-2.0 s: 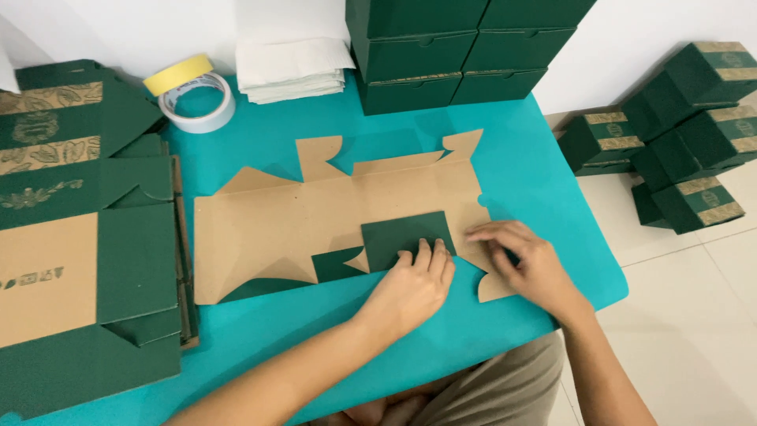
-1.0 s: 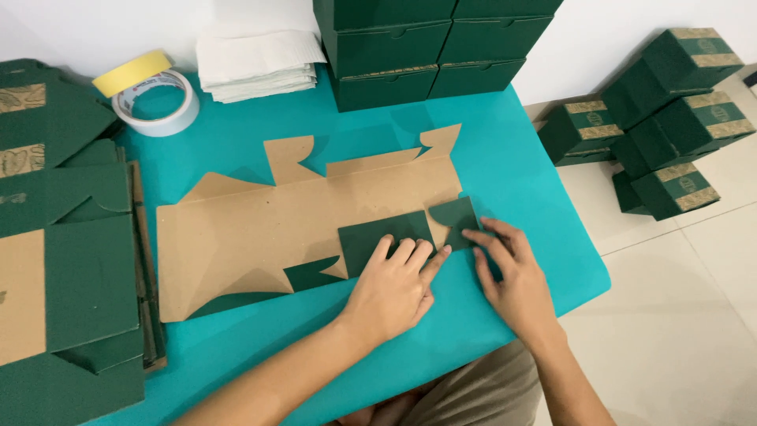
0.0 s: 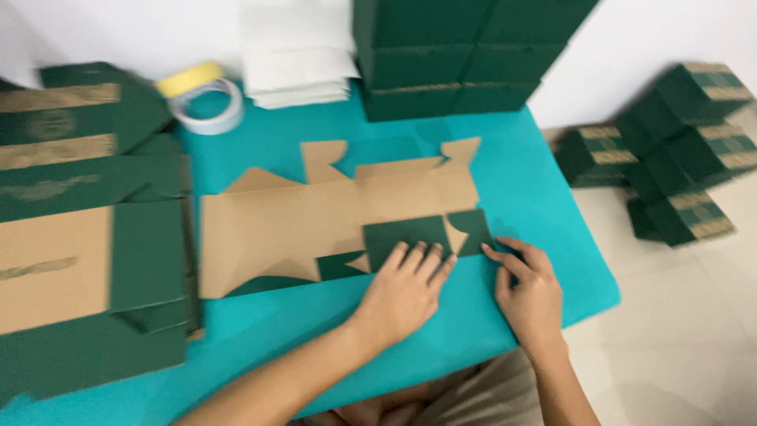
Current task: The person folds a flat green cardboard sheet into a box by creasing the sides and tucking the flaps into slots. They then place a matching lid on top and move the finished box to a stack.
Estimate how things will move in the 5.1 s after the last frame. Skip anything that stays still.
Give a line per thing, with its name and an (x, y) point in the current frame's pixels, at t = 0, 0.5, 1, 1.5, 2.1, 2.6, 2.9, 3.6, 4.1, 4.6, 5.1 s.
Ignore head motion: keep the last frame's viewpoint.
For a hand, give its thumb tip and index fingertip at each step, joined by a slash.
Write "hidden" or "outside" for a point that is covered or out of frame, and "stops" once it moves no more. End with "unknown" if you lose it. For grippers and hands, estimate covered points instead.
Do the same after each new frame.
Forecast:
green and brown cardboard box: (349, 219) (353, 216) (349, 219) (346, 217) (341, 218) (339, 217) (339, 220) (345, 218) (345, 217) (346, 213) (309, 190)
left hand: (436, 293)/(452, 262) (380, 266)/(358, 209) (381, 257)/(376, 237) (389, 252)/(395, 250) (391, 260)/(398, 264) (394, 263)/(400, 263) (398, 264)/(396, 261) (310, 286)/(306, 271) (324, 283)/(328, 277) (355, 278)/(358, 270) (325, 259)/(320, 253)
right hand: (508, 264)/(484, 251) (483, 246)/(511, 223) (493, 256)/(499, 253) (464, 232)/(470, 233) (444, 248)/(442, 244) (437, 249)/(429, 240) (443, 250)/(428, 241) (453, 254)/(447, 245) (454, 252)/(448, 248) (457, 251)/(453, 249) (401, 247)/(393, 247)

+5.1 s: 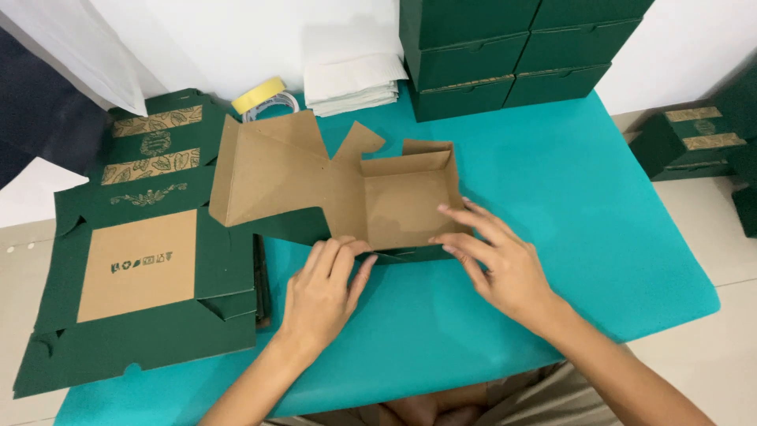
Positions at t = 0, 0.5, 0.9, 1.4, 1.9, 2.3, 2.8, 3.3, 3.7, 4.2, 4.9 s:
green and brown cardboard box: (355, 192) (337, 205) (350, 206) (370, 208) (397, 207) (393, 215) (399, 205) (396, 200) (388, 194) (399, 192) (414, 188)
left hand: (371, 257)/(366, 251) (374, 269)/(361, 262) (376, 268)/(375, 266) (381, 275)/(393, 264) (400, 326)/(389, 289) (356, 312)/(362, 275) (352, 233)/(344, 197) (326, 188)/(339, 168) (396, 314)/(379, 282) (381, 301)/(376, 297) (384, 304)/(380, 297)
right hand: (446, 245)/(438, 245) (438, 259)/(429, 258) (432, 266)/(429, 262) (428, 275)/(425, 267) (474, 228)/(470, 195) (470, 154)/(424, 160) (467, 292)/(435, 262) (395, 331)/(387, 277) (447, 257)/(435, 253) (439, 256)/(443, 248) (446, 236)/(450, 233)

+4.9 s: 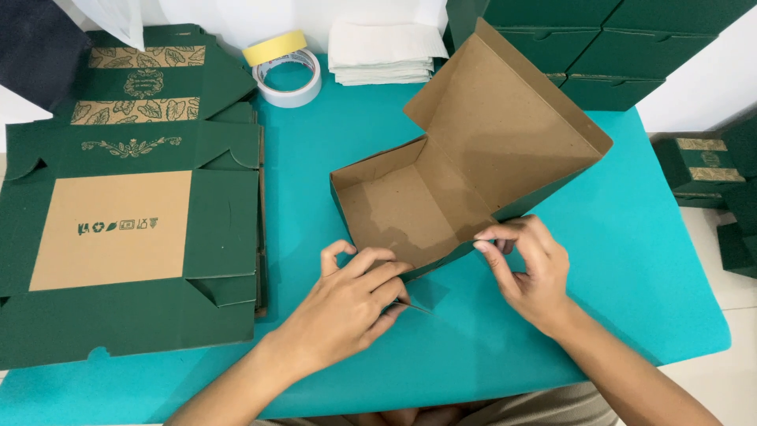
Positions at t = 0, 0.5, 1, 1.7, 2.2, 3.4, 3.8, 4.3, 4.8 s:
green and brown cardboard box: (455, 183) (449, 180) (438, 185) (432, 186) (445, 182) (437, 184) (441, 184) (437, 211) (424, 220)
left hand: (402, 308)/(397, 300) (402, 310)/(400, 303) (405, 303)/(397, 298) (410, 284)/(399, 281) (399, 274)/(381, 280) (407, 270)/(411, 278) (447, 311)/(433, 236) (338, 236)/(324, 190) (362, 321)/(353, 266)
right hand: (480, 242)/(485, 239) (476, 247)/(471, 240) (459, 257)/(449, 251) (460, 259)/(459, 256) (463, 253)/(463, 247) (454, 261)/(454, 259) (457, 261)/(456, 259) (499, 239)/(508, 231) (482, 276)/(481, 225)

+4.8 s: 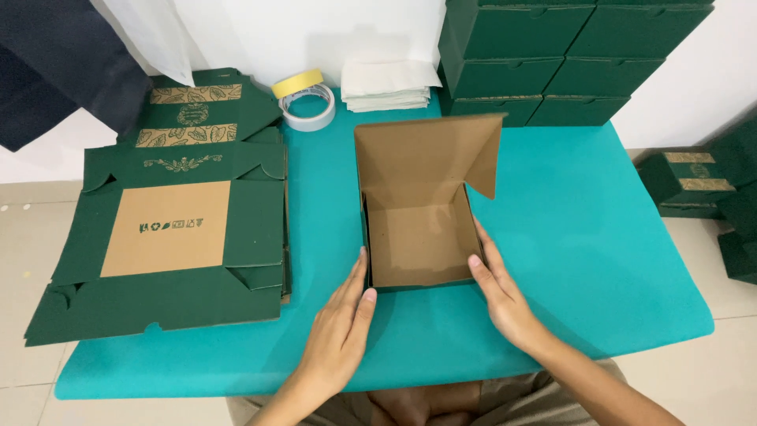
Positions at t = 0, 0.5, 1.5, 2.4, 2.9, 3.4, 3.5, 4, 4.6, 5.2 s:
green and brown cardboard box: (422, 211) (424, 210) (423, 235) (424, 236) (423, 236) (423, 238) (423, 238) (421, 242) (420, 257) (412, 271)
left hand: (372, 294)/(364, 253) (363, 177)/(350, 113) (357, 254)/(367, 210) (353, 279)/(369, 224) (383, 282)/(391, 245) (380, 281)/(390, 246) (381, 281)/(391, 247) (405, 218)/(396, 176) (397, 217)/(388, 172) (340, 314)/(340, 274)
right hand: (474, 259)/(474, 220) (490, 173)/(489, 103) (505, 238)/(478, 221) (498, 276)/(471, 245) (485, 273)/(466, 252) (488, 274)/(462, 257) (488, 274)/(461, 257) (433, 219)/(441, 180) (444, 216)/(441, 173) (482, 292)/(483, 257)

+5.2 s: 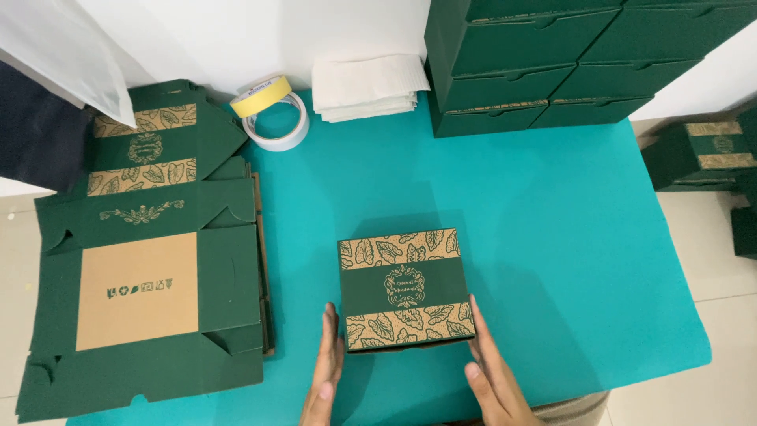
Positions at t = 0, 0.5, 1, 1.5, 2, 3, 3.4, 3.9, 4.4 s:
green and brown cardboard box: (405, 289) (440, 253) (587, 151) (567, 151) (569, 150) (574, 142) (573, 152) stops
left hand: (324, 381)/(328, 312) (410, 356)/(391, 284) (604, 226)/(579, 177) (583, 225)/(562, 178) (579, 224)/(561, 179) (578, 217)/(558, 173) (563, 237)/(547, 187) outside (208, 409)/(208, 354)
right hand: (470, 359)/(474, 301) (520, 341)/(525, 288) (729, 197)/(709, 183) (701, 183)/(686, 170) (705, 175)/(686, 165) (701, 174)/(693, 153) (736, 205)/(729, 174) (502, 319)/(491, 318) (413, 360)/(404, 358)

